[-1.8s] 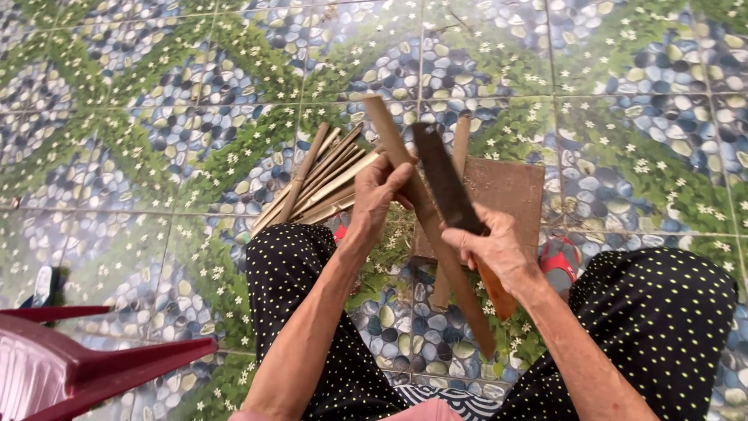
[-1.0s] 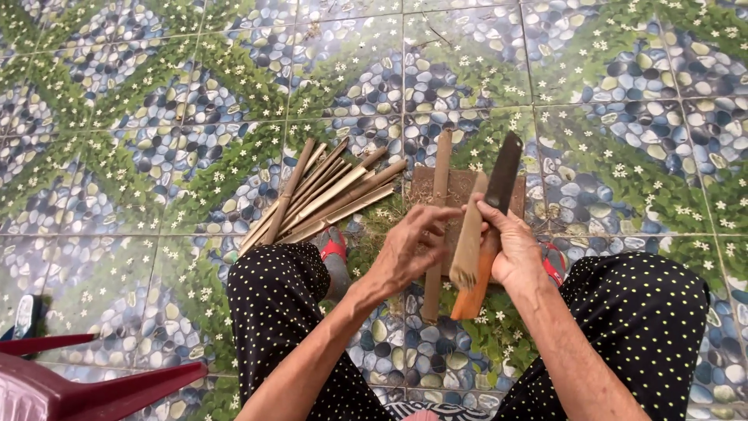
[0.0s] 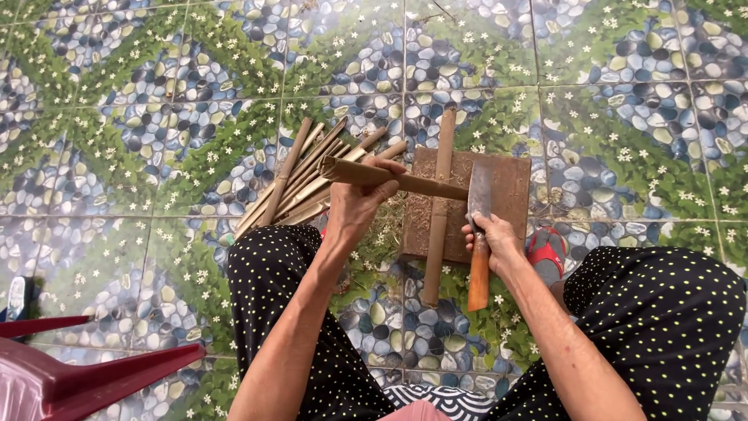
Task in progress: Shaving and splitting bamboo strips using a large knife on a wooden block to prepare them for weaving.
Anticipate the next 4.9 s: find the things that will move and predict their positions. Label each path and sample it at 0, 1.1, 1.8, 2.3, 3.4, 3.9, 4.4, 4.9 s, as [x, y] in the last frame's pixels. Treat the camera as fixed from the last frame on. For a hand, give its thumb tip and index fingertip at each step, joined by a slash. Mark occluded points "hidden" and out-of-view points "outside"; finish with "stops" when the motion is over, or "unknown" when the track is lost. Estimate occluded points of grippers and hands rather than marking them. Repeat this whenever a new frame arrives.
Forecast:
large knife with orange wooden handle: [479, 229] [478, 232] [470, 229] [468, 230] [457, 223] [465, 224] [462, 208] [489, 214]
left hand: [400, 182]/[402, 170] [392, 178]/[392, 168] [393, 180]/[393, 171] [395, 179]/[395, 171] [397, 183]/[399, 174] [401, 185]/[402, 174] [407, 199]/[413, 193] [420, 188]/[414, 179]
right hand: [475, 217]/[471, 215] [473, 211]/[468, 222] [466, 208]/[461, 219] [464, 206]/[458, 218] [450, 198]/[448, 214] [458, 200]/[454, 214] [460, 212]/[452, 202] [475, 217]/[473, 212]

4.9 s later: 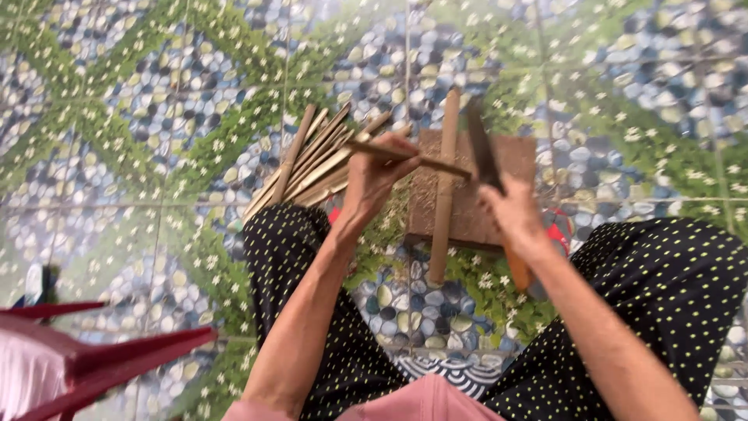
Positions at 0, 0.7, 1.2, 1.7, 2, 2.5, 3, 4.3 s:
large knife with orange wooden handle: [494, 191] [504, 154] [528, 143] [609, 116] [650, 119] [642, 103] [624, 119] [571, 127]
split bamboo strip: [409, 159] [455, 192] [476, 189] [526, 150] [555, 138] [581, 119] [558, 132] [519, 88]
left hand: [425, 163]/[419, 154] [471, 191]/[459, 194] [477, 212]/[464, 220] [449, 210]/[447, 210] [438, 197]/[434, 204] [448, 196]/[456, 191] [450, 196]/[453, 210] [442, 176]/[442, 187]
right hand: [480, 194]/[478, 190] [477, 164]/[483, 175] [493, 140]/[497, 135] [582, 98]/[584, 107] [639, 90]/[632, 100] [659, 76]/[635, 73] [616, 94]/[629, 119] [564, 115]/[548, 116]

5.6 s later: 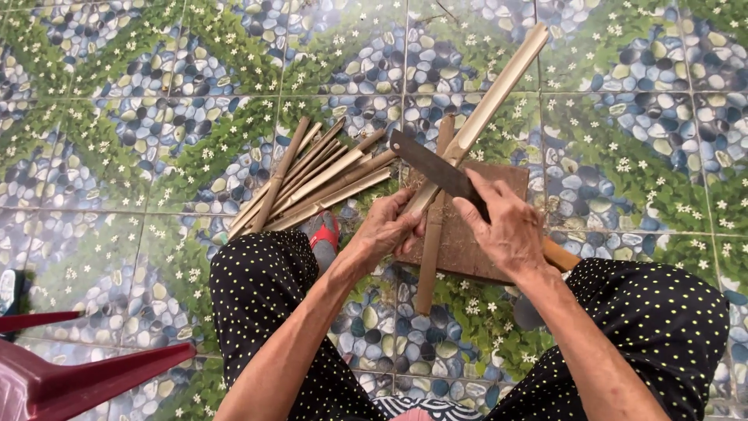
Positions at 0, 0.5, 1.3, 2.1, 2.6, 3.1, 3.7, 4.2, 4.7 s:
large knife with orange wooden handle: [477, 196] [517, 161] [454, 206] [460, 204] [469, 200] [514, 173] [500, 192] [481, 191] [475, 194]
split bamboo strip: [470, 133] [508, 145] [419, 184] [414, 188] [417, 194] [429, 210] [423, 204] [416, 189] [421, 193]
left hand: [421, 213]/[428, 200] [428, 229]/[439, 217] [419, 206]/[424, 183] [417, 205]/[415, 186] [418, 216]/[425, 191] [424, 238]/[437, 210] [421, 226]/[430, 202] [415, 212]/[420, 196] [420, 216]/[429, 192]
right hand: [455, 206]/[466, 179] [532, 145]/[491, 145] [437, 210]/[437, 177] [451, 210]/[443, 185] [456, 203]/[451, 180] [502, 174]/[500, 153] [477, 193]/[475, 164] [468, 190]/[464, 161] [460, 200]/[456, 173]

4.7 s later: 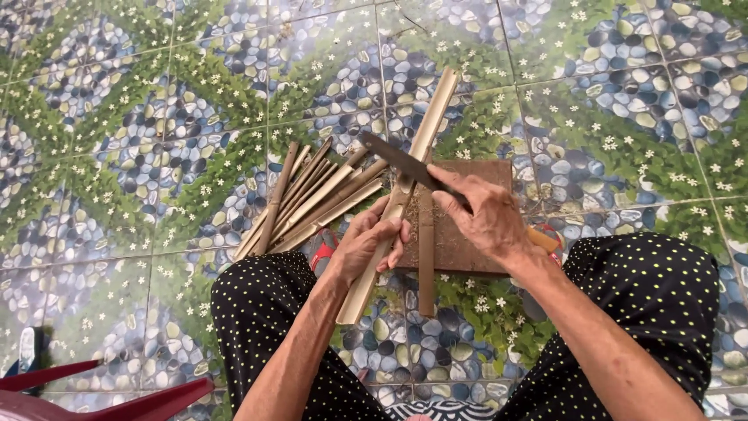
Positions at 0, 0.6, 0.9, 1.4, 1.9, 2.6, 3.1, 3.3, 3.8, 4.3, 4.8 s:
large knife with orange wooden handle: [453, 191] [480, 180] [495, 160] [491, 169] [495, 162] [490, 160] [531, 146] [540, 141] [533, 139] [467, 175] [538, 115]
split bamboo strip: [400, 196] [404, 199] [409, 203] [411, 203] [406, 197] [417, 201] [432, 213] [436, 220] [415, 211] [405, 188] [413, 192]
left hand: [400, 219]/[408, 194] [403, 227]/[409, 199] [405, 232]/[415, 203] [404, 234]/[417, 206] [399, 230]/[409, 199] [407, 238]/[419, 202] [417, 251]/[431, 214] [422, 258]/[435, 221] [411, 236]/[416, 204] [403, 216]/[410, 188] [409, 231]/[409, 195]
right hand: [439, 198]/[433, 173] [458, 175]/[452, 154] [476, 158]/[474, 136] [475, 170]/[474, 149] [479, 166]/[478, 138] [472, 162]/[472, 135] [505, 140]/[510, 118] [518, 131]/[522, 111] [511, 136]/[508, 112] [454, 178]/[450, 150] [525, 126]/[525, 109]

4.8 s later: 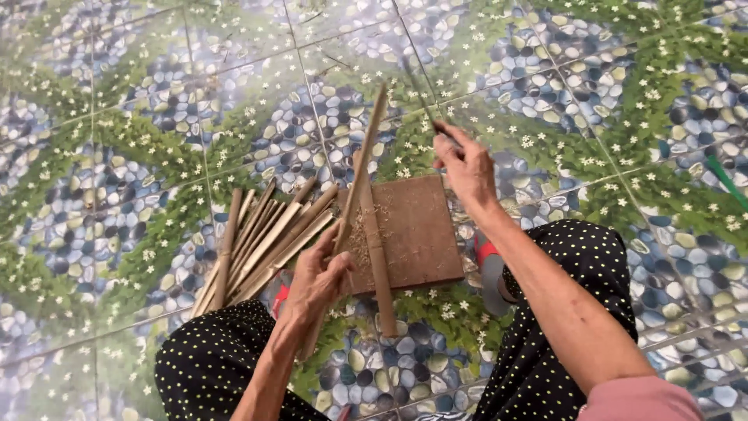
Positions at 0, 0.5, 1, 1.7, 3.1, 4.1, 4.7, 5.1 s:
large knife with orange wooden handle: [444, 131] [431, 155] [442, 147] [451, 161] [410, 234] [382, 242] [391, 236] [394, 235]
split bamboo strip: [348, 220] [385, 188] [402, 181] [380, 192] [339, 229] stops
left hand: [350, 258]/[346, 222] [350, 262]/[357, 211] [376, 261]/[364, 224] [349, 232]/[345, 196] [333, 233]/[327, 222] [337, 234]/[327, 227] [337, 231]/[328, 224] [332, 229]/[327, 215]
right hand: [435, 143]/[434, 127] [404, 153]/[410, 172] [412, 148]/[420, 161] [431, 146]/[432, 160] [398, 215]/[405, 221] [367, 224]/[375, 241] [375, 218]/[376, 233] [379, 221]/[379, 229]

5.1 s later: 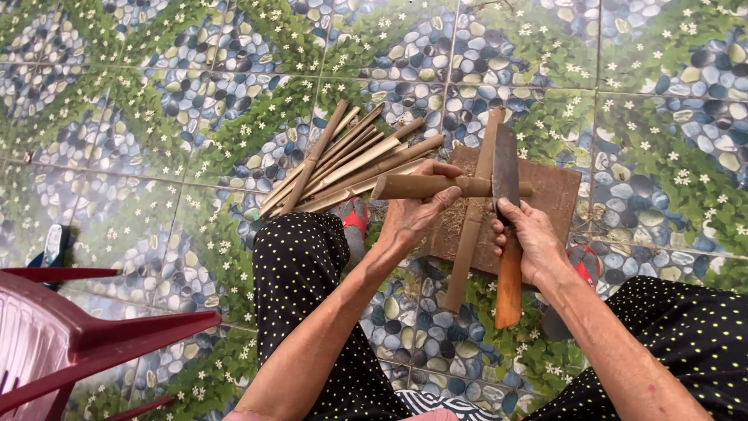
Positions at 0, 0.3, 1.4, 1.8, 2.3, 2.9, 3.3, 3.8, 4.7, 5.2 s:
large knife with orange wooden handle: [507, 220] [508, 217] [583, 184] [591, 189] [577, 211] [627, 200] [613, 211] [604, 204] [610, 205] [603, 198]
split bamboo strip: [451, 187] [449, 183] [342, 125] [350, 151] stops
split bamboo strip: [475, 210] [475, 210] [475, 210] [475, 210] [475, 210] [476, 200] [474, 200] [462, 203] [456, 213] [493, 164]
left hand: [464, 189]/[461, 171] [452, 172]/[452, 166] [299, 122]/[300, 120] [279, 301]/[286, 301] [247, 314]/[252, 316] [490, 287]/[476, 254] [456, 249]/[433, 243] [447, 270]/[439, 243] [438, 280]/[430, 255] [453, 241]/[448, 211]
right hand: [499, 199]/[493, 206] [501, 199]/[495, 202] [580, 157]/[572, 161] [585, 162]/[577, 164] [572, 181]/[569, 185] [626, 171]/[617, 169] [614, 171]/[605, 166] [601, 179]/[593, 178] [607, 179]/[599, 178] [597, 176]/[590, 173]

